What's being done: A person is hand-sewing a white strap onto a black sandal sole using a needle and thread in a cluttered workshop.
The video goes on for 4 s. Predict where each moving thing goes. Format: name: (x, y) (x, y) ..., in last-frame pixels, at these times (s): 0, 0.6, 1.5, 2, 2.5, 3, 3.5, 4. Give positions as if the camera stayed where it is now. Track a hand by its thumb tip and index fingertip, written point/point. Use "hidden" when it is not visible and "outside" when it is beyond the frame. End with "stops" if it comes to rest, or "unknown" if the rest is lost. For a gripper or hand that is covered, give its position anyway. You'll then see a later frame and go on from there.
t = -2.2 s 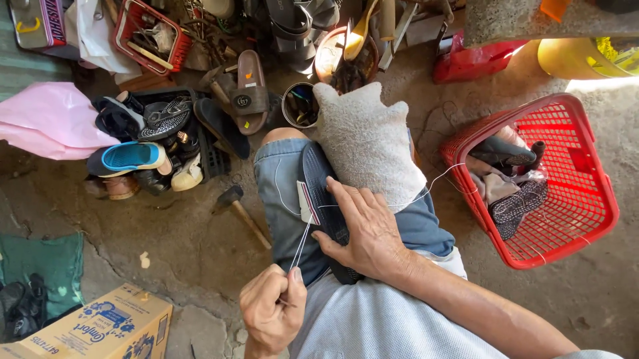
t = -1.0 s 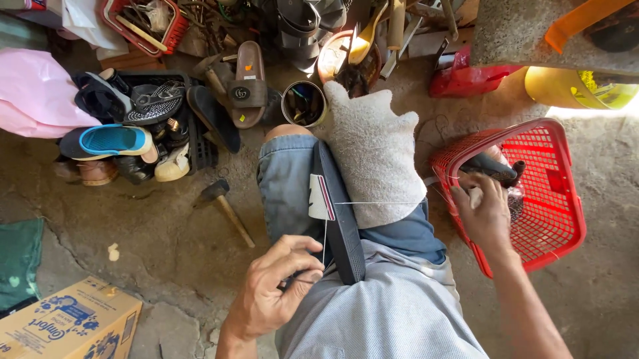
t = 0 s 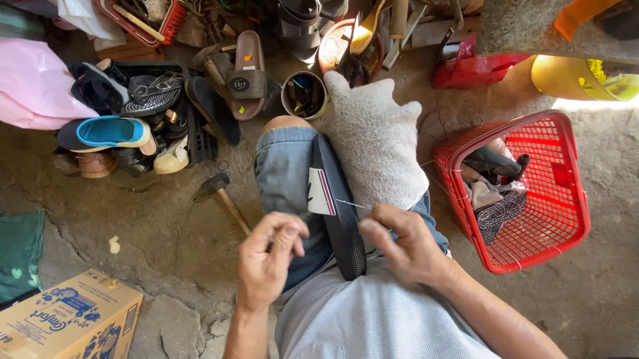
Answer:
black sandal with white strap: (334, 204) (331, 190) (334, 183) (339, 178) (356, 197) (344, 209) (340, 208) (333, 205)
sewing awl needle: (272, 245) (311, 214) (324, 206) (338, 200) (331, 198) (320, 206) (324, 204) hidden
white thread: (351, 203) (351, 195) (349, 201) (349, 201) (359, 193) (350, 187) (351, 184) (347, 189)
left hand: (294, 231)/(303, 233) (292, 243)/(310, 213) (297, 227)/(317, 203) (307, 222)/(334, 202) (305, 218)/(324, 200) (299, 219)/(307, 210) (312, 211)/(314, 212) (322, 220)/(306, 217)
right hand: (365, 228)/(376, 241) (333, 241)/(352, 192) (332, 232)/(350, 199) (339, 231)/(354, 198) (405, 184)/(390, 185) (452, 208)/(452, 216) (392, 199)/(376, 191) (349, 219)/(318, 193)

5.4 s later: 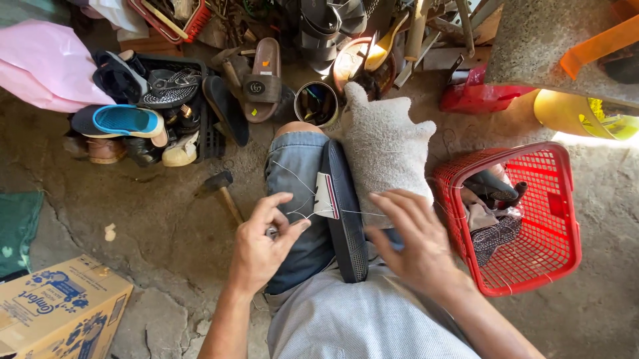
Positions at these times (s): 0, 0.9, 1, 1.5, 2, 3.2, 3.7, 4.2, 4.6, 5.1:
sewing awl needle: (274, 231) (272, 227) (263, 250) (271, 251) (267, 237) (305, 254) (310, 239) (315, 226) (319, 220) (323, 216)
white thread: (354, 211) (309, 225) (309, 225) (371, 215) (311, 217) (335, 231) (352, 223) (357, 206) stops
left hand: (305, 226)/(292, 197) (296, 221)/(301, 214) (295, 246)/(299, 243) (302, 254)/(296, 256) (290, 226)/(296, 230) (337, 250)/(337, 255) (304, 248)/(311, 242) (288, 260)/(304, 230) (290, 249)/(309, 220) (293, 244)/(315, 217)
right hand: (364, 230)/(372, 193) (379, 257)/(379, 272) (400, 235)/(392, 258) (456, 206)/(479, 191) (353, 251)/(371, 256) (371, 256)/(356, 224) (376, 243)/(365, 221) (357, 235)/(371, 230) (324, 247)/(356, 239) (329, 248)/(359, 211)

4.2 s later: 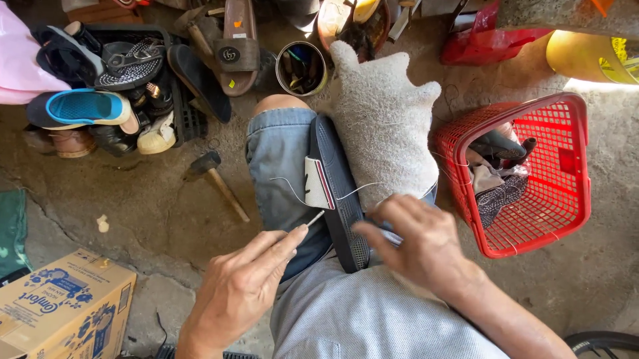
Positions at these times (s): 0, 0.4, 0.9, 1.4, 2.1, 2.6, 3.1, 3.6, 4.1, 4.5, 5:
sewing awl needle: (313, 220) (317, 214) (321, 208) (333, 203) (338, 198) (318, 203) (320, 204) (305, 209) (293, 214) (222, 247) (270, 237)
white thread: (357, 188) (357, 188) (357, 188) (357, 188) (357, 188) (357, 188) (342, 201) (332, 199) (336, 199) (281, 224) (339, 212)
left hand: (287, 260)/(301, 227) (287, 248)/(305, 215) (290, 243)/(312, 210) (298, 230)/(323, 205) (304, 221)/(331, 203) (301, 212)/(306, 205) (308, 209)/(309, 216) (319, 212)/(305, 216) (317, 222)/(273, 220) (258, 242)/(217, 259) (302, 235)/(289, 244)
right hand: (359, 226)/(375, 220) (325, 240)/(359, 228) (330, 239)/(360, 195) (338, 232)/(358, 195) (345, 241)/(360, 200) (383, 202)/(381, 187) (365, 223)/(353, 212) (363, 220)/(330, 195) (364, 202)/(324, 202) (360, 219)/(324, 198) (426, 267)/(405, 251)

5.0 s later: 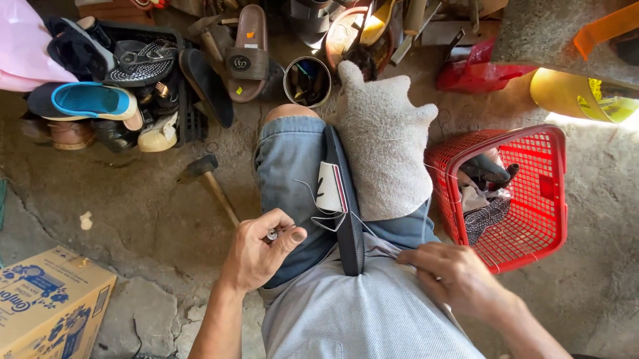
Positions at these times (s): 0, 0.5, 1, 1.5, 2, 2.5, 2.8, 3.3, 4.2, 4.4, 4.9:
black sandal with white strap: (342, 198) (342, 198) (342, 197) (342, 197) (342, 198) (342, 198) (342, 198) (338, 198) (340, 186) (339, 185) (336, 182)
sewing awl needle: (273, 234) (317, 230) (312, 254) (316, 236) (299, 250) (305, 262) (307, 266) (320, 221) (327, 213) (330, 213) (331, 207)
white thread: (339, 217) (362, 207) (323, 216) (323, 211) (341, 210) (368, 207) (350, 209) (384, 184) stops
left hand: (305, 234)/(289, 243) (301, 218)/(314, 190) (312, 236)/(305, 243) (307, 217)/(300, 217) (320, 236)/(319, 229) (324, 250)/(328, 242) (309, 254)/(323, 228) (302, 242)/(313, 219) (296, 244)/(318, 217) (298, 246)/(320, 217) (289, 245)/(319, 207)
right hand: (419, 277)/(400, 260) (399, 224)/(393, 200) (350, 239)/(367, 188) (342, 239)/(362, 178) (373, 219)/(387, 237) (458, 232)/(451, 249) (385, 224)/(372, 198) (371, 244)/(352, 211) (343, 247)/(360, 201) (343, 246)/(360, 199) (343, 240)/(358, 201)

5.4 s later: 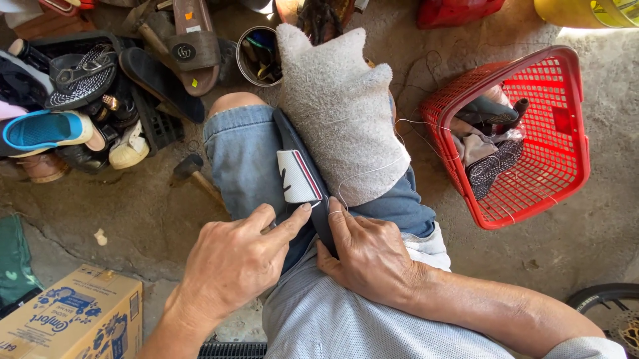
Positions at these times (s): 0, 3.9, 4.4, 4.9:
black sandal with white strap: (305, 179) hidden (332, 186) (332, 186)
sewing awl needle: (313, 205) hidden hidden (273, 240)
white thread: (351, 177) (351, 177) (516, 149) (355, 209)

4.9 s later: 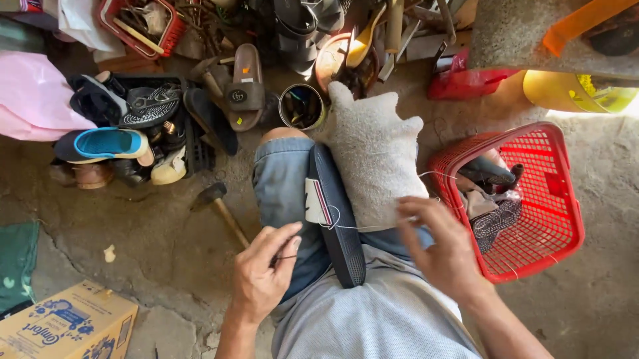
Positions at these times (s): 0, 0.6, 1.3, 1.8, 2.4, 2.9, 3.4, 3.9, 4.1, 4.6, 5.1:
black sandal with white strap: (333, 214) (321, 211) (323, 212) (325, 211) (321, 208) (321, 215) (321, 215) (321, 215) (326, 207) (324, 212) (324, 206)
sewing awl needle: (281, 258) (301, 269) (291, 266) (313, 254) (281, 267) (302, 256) (313, 254) (309, 263) (283, 266) (288, 270) (306, 280)
white thread: (349, 226) (328, 222) (328, 222) (330, 223) (313, 233) (312, 227) (332, 223) (322, 228) (317, 230) (367, 232) (331, 227)
left hand: (297, 243)/(299, 226) (293, 247)/(295, 234) (302, 244)/(300, 250) (301, 224)/(307, 217) (306, 251)/(305, 243) (296, 230)/(292, 225) (295, 234)/(303, 221) (302, 250)/(303, 238) (308, 256)/(307, 250) (312, 257)/(315, 253) (316, 262)/(328, 240)
right hand: (401, 226)/(399, 211) (348, 241)/(345, 218) (352, 228)/(349, 216) (355, 228)/(349, 218) (344, 240)/(333, 226) (324, 218)/(318, 210) (298, 192)/(296, 186) (295, 221)/(288, 201) (349, 238)/(355, 228) (418, 246)/(429, 254) (353, 236)/(341, 215)

